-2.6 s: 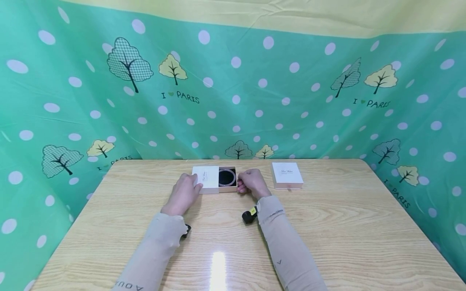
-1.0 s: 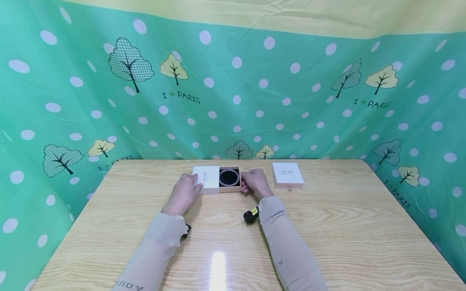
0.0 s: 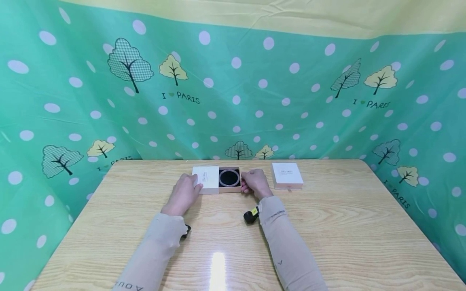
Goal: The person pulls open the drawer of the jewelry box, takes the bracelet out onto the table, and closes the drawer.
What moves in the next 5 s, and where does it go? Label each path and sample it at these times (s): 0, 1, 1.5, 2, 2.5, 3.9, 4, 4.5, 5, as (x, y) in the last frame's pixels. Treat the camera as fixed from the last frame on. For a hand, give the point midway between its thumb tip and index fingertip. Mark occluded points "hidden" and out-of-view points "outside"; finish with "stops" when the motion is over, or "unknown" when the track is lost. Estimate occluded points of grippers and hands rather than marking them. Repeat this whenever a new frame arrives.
right hand: (240, 179) (242, 167) (231, 167) (224, 172) (222, 176) (219, 176) (219, 177) stops

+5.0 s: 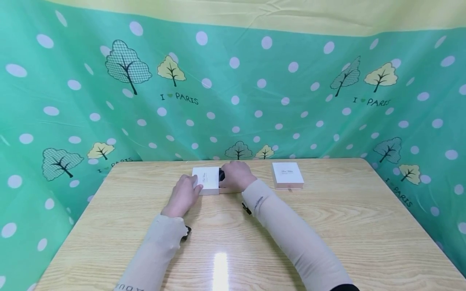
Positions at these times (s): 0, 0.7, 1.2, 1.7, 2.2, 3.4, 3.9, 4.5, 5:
pale bangle bracelet: (226, 176) (226, 176) (227, 175) (229, 174) (232, 172) (239, 172) (244, 173) (248, 173) (250, 174)
right hand: (219, 180) (219, 180) (220, 175) (221, 174) (225, 172) (232, 172) (236, 172) (240, 173) (243, 174)

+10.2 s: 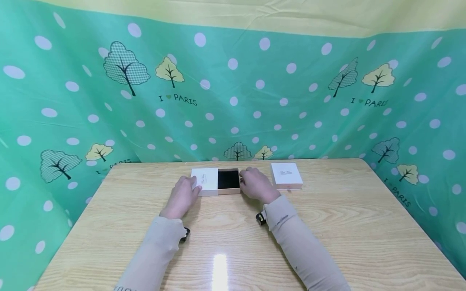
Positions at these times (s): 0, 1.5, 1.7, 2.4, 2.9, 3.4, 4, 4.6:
right hand: (239, 181) (232, 182) (231, 183) (228, 185) (227, 185) (225, 187) stops

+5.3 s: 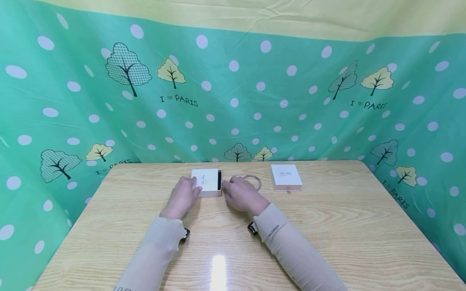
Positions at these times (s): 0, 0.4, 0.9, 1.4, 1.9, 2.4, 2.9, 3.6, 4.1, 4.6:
right hand: (220, 192) (219, 192) (218, 193) (216, 192) (218, 191) (217, 181) (208, 175) (208, 178) stops

